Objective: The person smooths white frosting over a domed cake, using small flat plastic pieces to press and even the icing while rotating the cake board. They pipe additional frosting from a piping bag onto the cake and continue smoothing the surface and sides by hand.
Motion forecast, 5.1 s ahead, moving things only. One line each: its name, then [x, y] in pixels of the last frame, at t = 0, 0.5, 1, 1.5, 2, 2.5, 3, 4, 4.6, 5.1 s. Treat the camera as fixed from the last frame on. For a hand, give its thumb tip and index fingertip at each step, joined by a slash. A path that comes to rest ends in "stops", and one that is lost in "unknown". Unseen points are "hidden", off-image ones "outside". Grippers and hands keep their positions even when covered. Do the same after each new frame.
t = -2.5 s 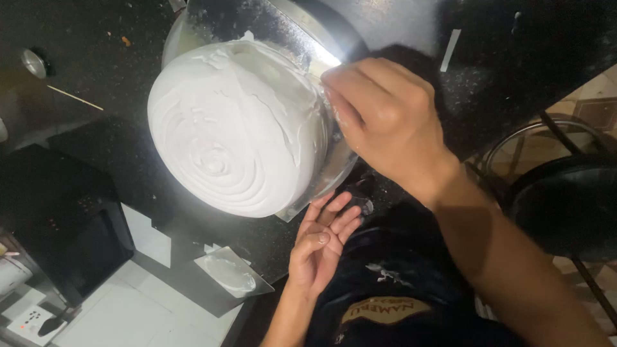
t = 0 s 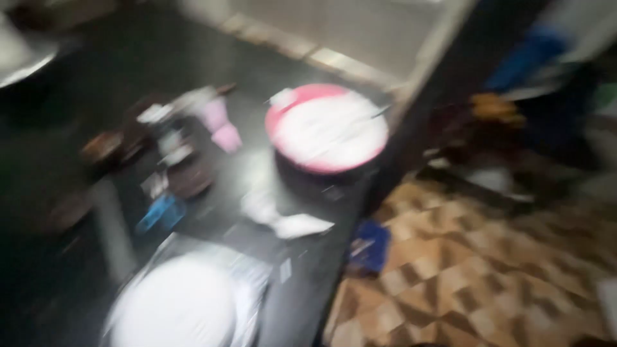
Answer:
white frosted cake on square silver board: [175, 307] outside [215, 345] [224, 333] [221, 335] [223, 336] [227, 338] [219, 334] [212, 338] outside
round white cake turntable: hidden [215, 299] [231, 315] [226, 310] [220, 312] [220, 310] [221, 311] [252, 342] outside [240, 341]
small flat plastic scraper: hidden [290, 326] [264, 324] [260, 331] [264, 336] [260, 334] [260, 329] [264, 345] [270, 345] [270, 329]

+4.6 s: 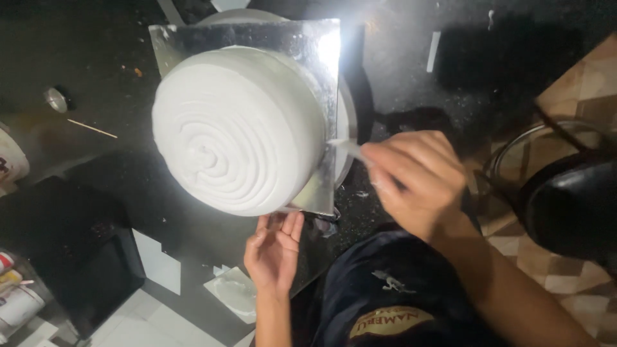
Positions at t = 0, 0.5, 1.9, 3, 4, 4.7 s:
white frosted cake on square silver board: [239, 131] [243, 150] [245, 144] [239, 136] [236, 135] [242, 142]
round white cake turntable: [346, 123] [325, 99] [264, 32] [339, 105] [299, 48] [203, 38]
small flat plastic scraper: [347, 147] [342, 133] [274, 173] [284, 181] [285, 184] [398, 197]
left hand: [263, 232]/[270, 211] [202, 240]/[220, 215] [233, 249]/[257, 216] [234, 253]/[262, 220] [222, 244]/[259, 218] [215, 243]/[260, 210]
right hand: [369, 157]/[365, 149] [358, 136]/[359, 125] [314, 182]/[285, 173] [322, 196]/[293, 182] [323, 203]/[295, 187] [433, 215]/[422, 199]

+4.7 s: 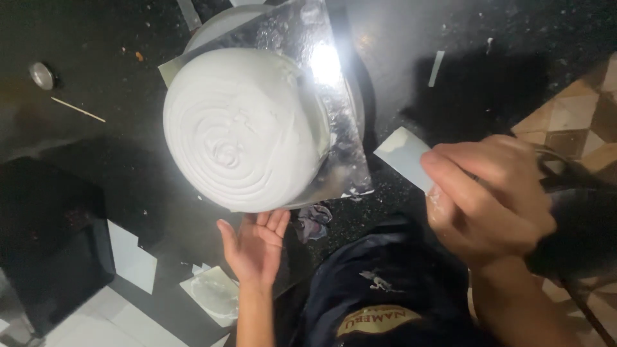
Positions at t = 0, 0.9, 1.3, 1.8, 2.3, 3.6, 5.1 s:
white frosted cake on square silver board: [247, 129] [234, 116] [248, 106] [280, 148] [273, 129] [272, 107] [276, 102]
round white cake turntable: [224, 24] [204, 21] [208, 6] [310, 58] [291, 25] [349, 68] [352, 50]
small flat plastic scraper: [405, 157] [375, 213] [367, 228] [361, 125] [276, 124] [288, 140] [291, 139]
crumpled purple-grey cloth: [313, 223] [307, 219] [286, 225] stops
left hand: [218, 221]/[260, 195] [317, 213]/[308, 202] [254, 213]/[252, 191] [204, 227]/[245, 191] [230, 227]/[257, 197] [249, 215]/[275, 186] [290, 230]/[299, 191]
right hand: [434, 172]/[426, 158] [335, 228]/[325, 217] [389, 236]/[381, 223] [375, 127]/[372, 107] [310, 131]/[275, 115] [322, 159]/[283, 142] [317, 150]/[283, 140]

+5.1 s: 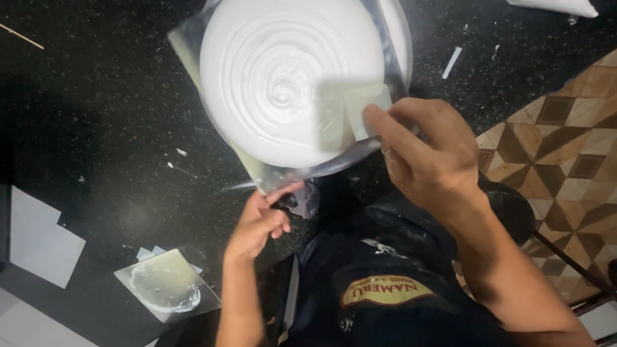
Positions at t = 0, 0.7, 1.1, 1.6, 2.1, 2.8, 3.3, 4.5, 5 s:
white frosted cake on square silver board: [292, 77] [288, 82] [285, 87] [278, 81] [240, 81] [199, 78] [164, 72] [212, 87] [198, 91]
round white cake turntable: [401, 48] [396, 40] [196, 66] [236, 150] [341, 58] [129, 70] [130, 126] [147, 106] [165, 166]
small flat plastic scraper: [367, 110] [363, 114] [363, 110] [361, 112] [384, 134] [282, 87] [290, 85] [286, 102] [287, 105]
left hand: [287, 213]/[287, 176] [292, 211]/[287, 170] [302, 215]/[304, 175] [299, 207]/[297, 166] [251, 187]/[271, 159] [261, 182]/[269, 160] [242, 189]/[260, 159] [287, 208]/[281, 170] [272, 202]/[278, 174]
right hand: [385, 127]/[370, 108] [383, 128]/[364, 112] [383, 129]/[364, 111] [380, 132]/[360, 113] [413, 153]/[397, 129] [319, 98]/[285, 81] [326, 103]/[290, 81] [320, 116]/[283, 93] [320, 115]/[283, 96]

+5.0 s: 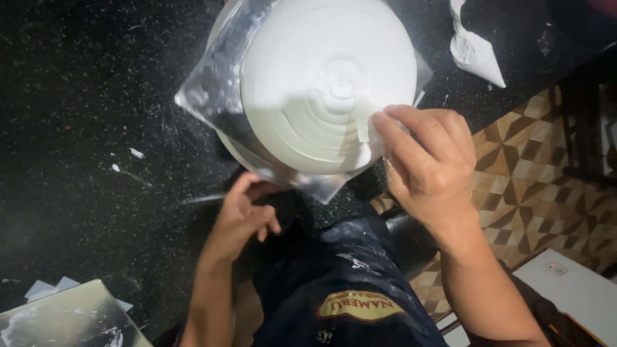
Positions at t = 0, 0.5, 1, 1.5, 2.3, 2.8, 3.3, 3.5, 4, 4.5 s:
white frosted cake on square silver board: [328, 85] [326, 81] [320, 82] [324, 80] [340, 29] outside stops
round white cake turntable: [241, 156] [222, 131] [207, 52] [238, 148] [227, 70] [295, 36] stops
small flat plastic scraper: [369, 122] [370, 121] [368, 121] [372, 117] [388, 183] [484, 116] outside outside [329, 189] [250, 227]
crumpled purple-grey cloth: [283, 203] [283, 203] [283, 203] [283, 203] [283, 203] [267, 152] [279, 180] [284, 191] [296, 219] [222, 214]
left hand: [271, 206]/[262, 172] [288, 220]/[276, 182] [280, 210]/[261, 167] [271, 199]/[263, 169] [223, 136]/[261, 121] [250, 145]/[255, 135] [223, 114]/[188, 107] [254, 118]/[225, 103] [274, 231]/[267, 218] [202, 234]/[193, 210]
right hand: [396, 143]/[380, 116] [394, 141]/[382, 115] [392, 144]/[381, 116] [395, 140]/[384, 114] [410, 202]/[410, 182] [488, 130]/[481, 117] outside outside [362, 190]/[330, 179] [275, 233]/[258, 223]

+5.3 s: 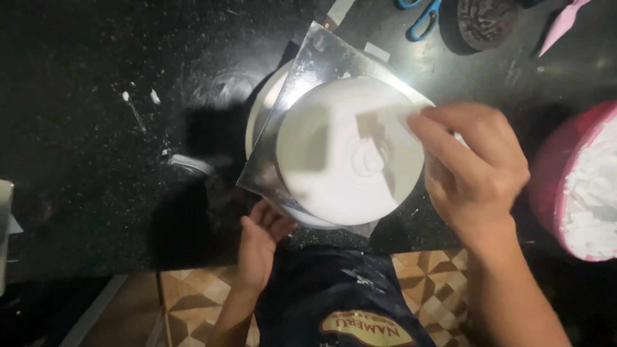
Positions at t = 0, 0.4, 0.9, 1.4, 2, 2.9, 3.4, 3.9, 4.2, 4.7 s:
white frosted cake on square silver board: [349, 149] [346, 145] [344, 137] [344, 142] [343, 143] [347, 147] [350, 143] [335, 113] stops
round white cake turntable: [260, 111] [261, 108] [254, 108] [257, 112] [254, 110] [258, 117] [269, 92] [285, 22] stops
small flat plastic scraper: [395, 120] [368, 114] [368, 181] [350, 115] [395, 102] [381, 108] [365, 165] [493, 196] [583, 233] [492, 242]
left hand: [243, 215]/[274, 197] [242, 209]/[277, 194] [240, 208]/[276, 192] [243, 211]/[275, 193] [237, 214]/[270, 199] [236, 212]/[265, 197] [246, 206]/[272, 195] [229, 184]/[251, 185] [207, 154]/[201, 157] [257, 181]/[248, 161]
right hand: [427, 129]/[417, 116] [394, 129]/[376, 107] [395, 202]/[377, 176] [383, 122]/[358, 108] [422, 114]/[409, 101] [408, 112]/[393, 101] [387, 179]/[369, 160] [500, 208]/[506, 200] [585, 239]/[594, 239] [493, 253]/[494, 241]

